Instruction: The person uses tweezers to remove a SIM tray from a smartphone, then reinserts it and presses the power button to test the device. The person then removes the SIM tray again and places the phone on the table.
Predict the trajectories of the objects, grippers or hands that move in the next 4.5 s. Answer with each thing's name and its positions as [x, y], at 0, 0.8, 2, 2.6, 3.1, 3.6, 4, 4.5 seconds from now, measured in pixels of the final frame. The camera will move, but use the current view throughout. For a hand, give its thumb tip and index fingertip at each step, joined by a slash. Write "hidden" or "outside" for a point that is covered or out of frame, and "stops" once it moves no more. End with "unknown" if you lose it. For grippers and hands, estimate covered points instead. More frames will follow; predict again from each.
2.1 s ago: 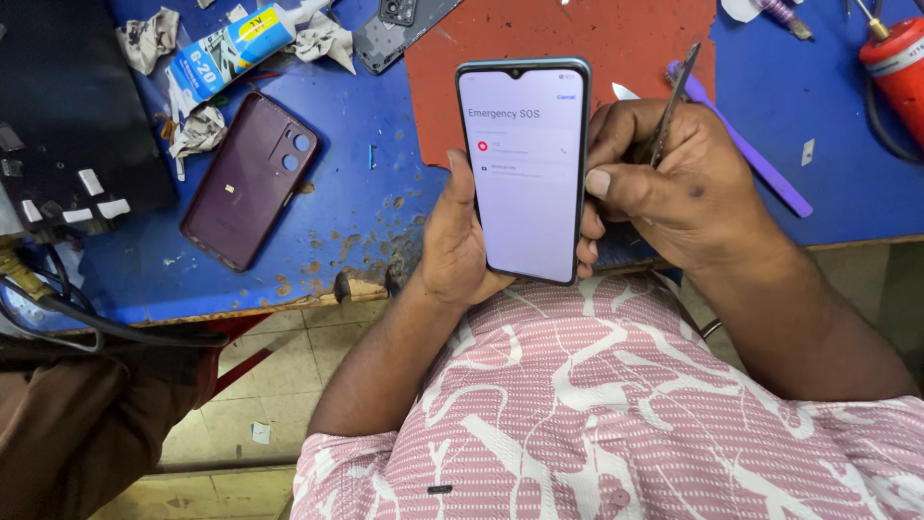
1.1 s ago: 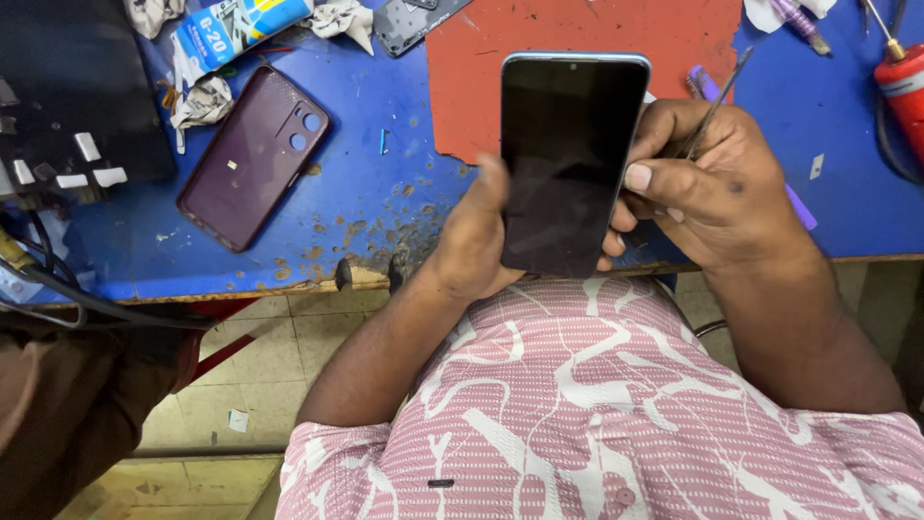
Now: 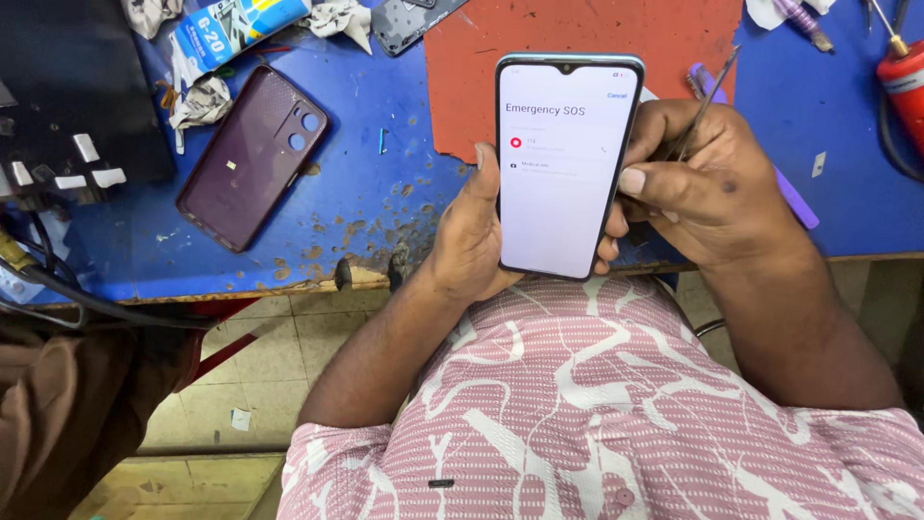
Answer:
light blue smartphone: [564, 166] [556, 154] [517, 124] [512, 125] [511, 123] [508, 128] stops
metal tweezers: [706, 105] [722, 99] [654, 187] [578, 193] [577, 179] [580, 186] [589, 191] [591, 199]
left hand: [470, 147]/[597, 176] [462, 154]/[596, 168] [490, 129]/[455, 112] [503, 128]/[470, 117] [503, 128]/[467, 118] [508, 143]/[468, 123] [509, 136]/[470, 128] [510, 142]/[469, 131]
right hand: [636, 174]/[635, 177] [639, 158]/[630, 155] [625, 128]/[615, 87] [581, 119]/[574, 82] [576, 119]/[611, 112] [576, 124]/[611, 117] [572, 132]/[608, 114] [583, 136]/[563, 95]

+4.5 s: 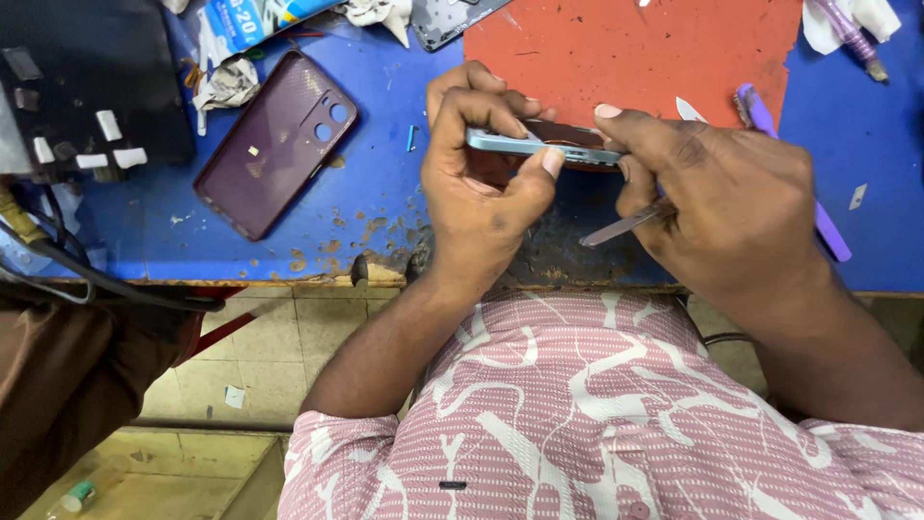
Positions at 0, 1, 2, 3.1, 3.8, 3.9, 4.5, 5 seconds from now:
light blue smartphone: [552, 146] [564, 146] [561, 145] [556, 140] [558, 147] [559, 146] [595, 143] [587, 143]
metal tweezers: [635, 221] [617, 246] [723, 163] [591, 197] [575, 196] [577, 194] [772, 176] [744, 118]
left hand: [554, 157]/[516, 143] [628, 152]/[566, 114] [554, 158]/[523, 133] [533, 145]/[526, 135] [528, 154]/[523, 141] [535, 151]/[524, 144] stops
right hand: [631, 158]/[621, 117] [592, 156]/[582, 129] [647, 116]/[647, 87] [593, 131]/[581, 101] [571, 143]/[602, 136] [567, 140]/[601, 129] [766, 121]/[774, 110] [709, 129]/[732, 113]

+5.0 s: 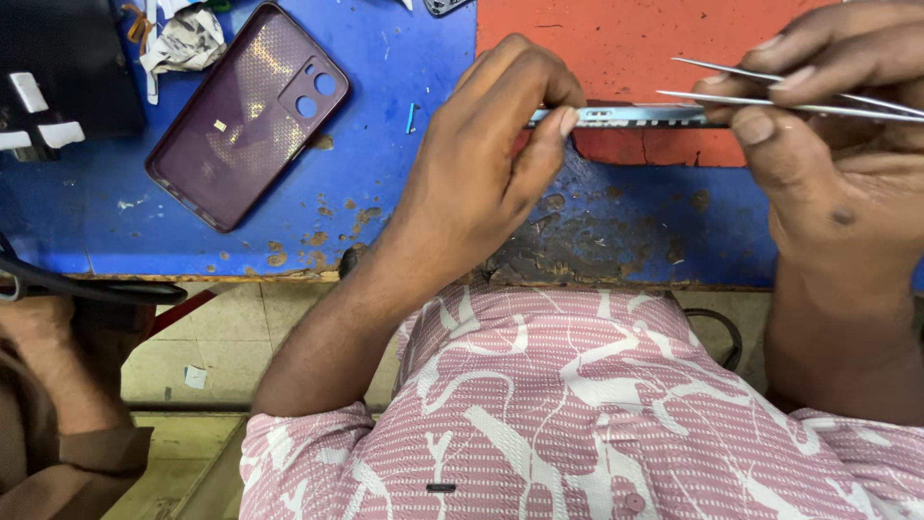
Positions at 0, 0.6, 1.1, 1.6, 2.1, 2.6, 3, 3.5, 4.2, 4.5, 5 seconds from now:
light blue smartphone: [628, 117] [608, 156] [626, 156] [613, 167] [608, 99] [606, 89] [597, 87] [622, 163] [624, 165] [623, 169] [619, 177]
metal tweezers: [801, 95] [764, 235] [754, 216] [678, 261] [746, 168] [678, 183] [680, 175] [922, 158] [843, 238] [827, 237] [809, 243]
left hand: [570, 118]/[554, 117] [559, 216]/[563, 188] [562, 235]/[570, 170] [570, 240]/[557, 129] [602, 84]/[546, 19] [622, 83]/[559, 37] [609, 98]/[550, 37] [639, 252]/[655, 297] [618, 273]/[623, 303] [625, 271]/[625, 301] [618, 282]/[614, 303]
right hand: [758, 106]/[788, 90] [690, 223]/[721, 214] [695, 214]/[747, 191] [645, 235]/[664, 195] [652, 149]/[675, 115] [671, 117]/[742, 75] [662, 128]/[736, 104] outside/[810, 160] [743, 243]/[799, 206] [707, 245]/[765, 210] [692, 254]/[747, 233]

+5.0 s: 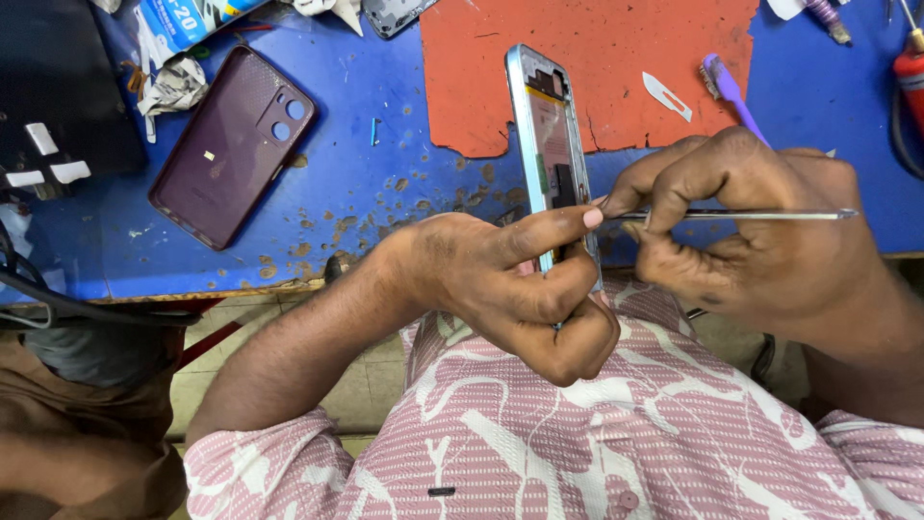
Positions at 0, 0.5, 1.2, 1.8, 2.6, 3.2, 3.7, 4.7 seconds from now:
light blue smartphone: [554, 170] [550, 168] [519, 173] [437, 178] [558, 198] [582, 46] [619, 24] [673, 20]
metal tweezers: [729, 215] [775, 164] [801, 153] [848, 145] [750, 87] [682, 47] hidden hidden
left hand: [562, 269]/[565, 290] [562, 266]/[570, 292] [545, 256]/[563, 282] [471, 240]/[378, 217] [521, 226]/[475, 133] [275, 190]/[255, 177] [291, 208]/[265, 190] [36, 312]/outside
right hand: [629, 236]/[671, 211] [689, 192]/[741, 150] [711, 131]/[745, 126] [811, 140]/[810, 136] [645, 253]/[635, 181] [620, 133]/[648, 62] [672, 107]/[694, 51] [610, 207]/[610, 198]

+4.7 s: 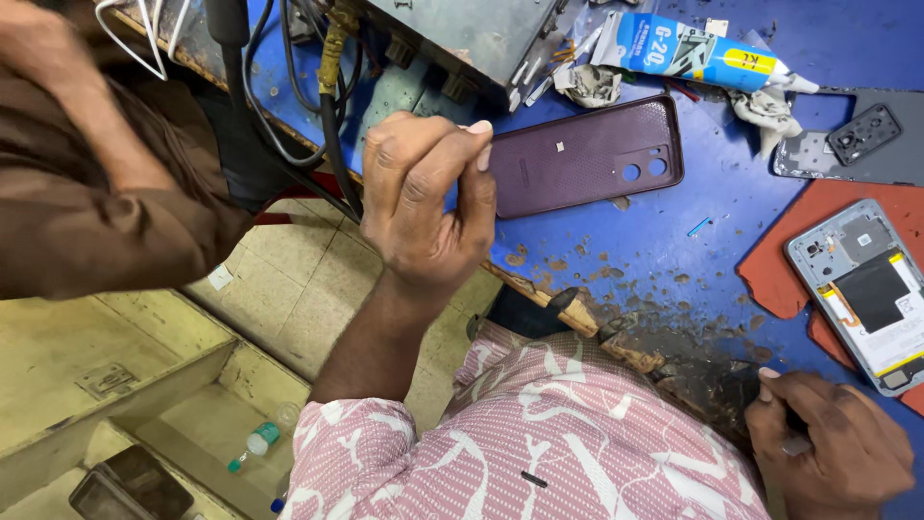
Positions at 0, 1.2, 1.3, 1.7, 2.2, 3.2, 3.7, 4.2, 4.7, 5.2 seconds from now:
left hand: [484, 138]/[477, 127] [411, 80]/[401, 36] [419, 82]/[408, 37] [372, 69]/[362, 34] [311, 28]/outside [313, 16]/outside [336, 49]/outside [288, 28]/outside [270, 9]/outside [400, 14]/outside
right hand: [774, 389]/[785, 385] [772, 395]/[786, 381] [779, 395]/[788, 383] [770, 390]/[786, 378] [768, 381]/[788, 367] [775, 385]/[785, 367] [777, 386]/[786, 369] [778, 383]/[784, 370] [775, 378]/[784, 368] [758, 394]/[767, 382]

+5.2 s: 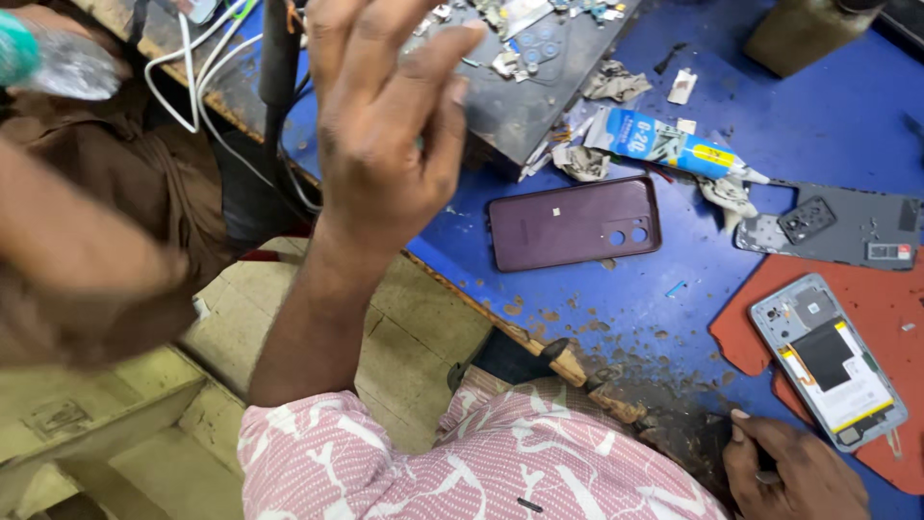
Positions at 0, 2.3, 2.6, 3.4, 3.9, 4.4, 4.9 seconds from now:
metal tweezers: hidden hidden hidden hidden [922, 499] outside outside
small green piece: hidden hidden hidden hidden hidden [739, 389] [742, 416]
right hand: [738, 432]/[745, 420] [740, 427]/[749, 419] [738, 424]/[747, 417] [757, 430]/[768, 425] outside/[898, 519] [872, 471]/[884, 463] [839, 425]/[855, 422]

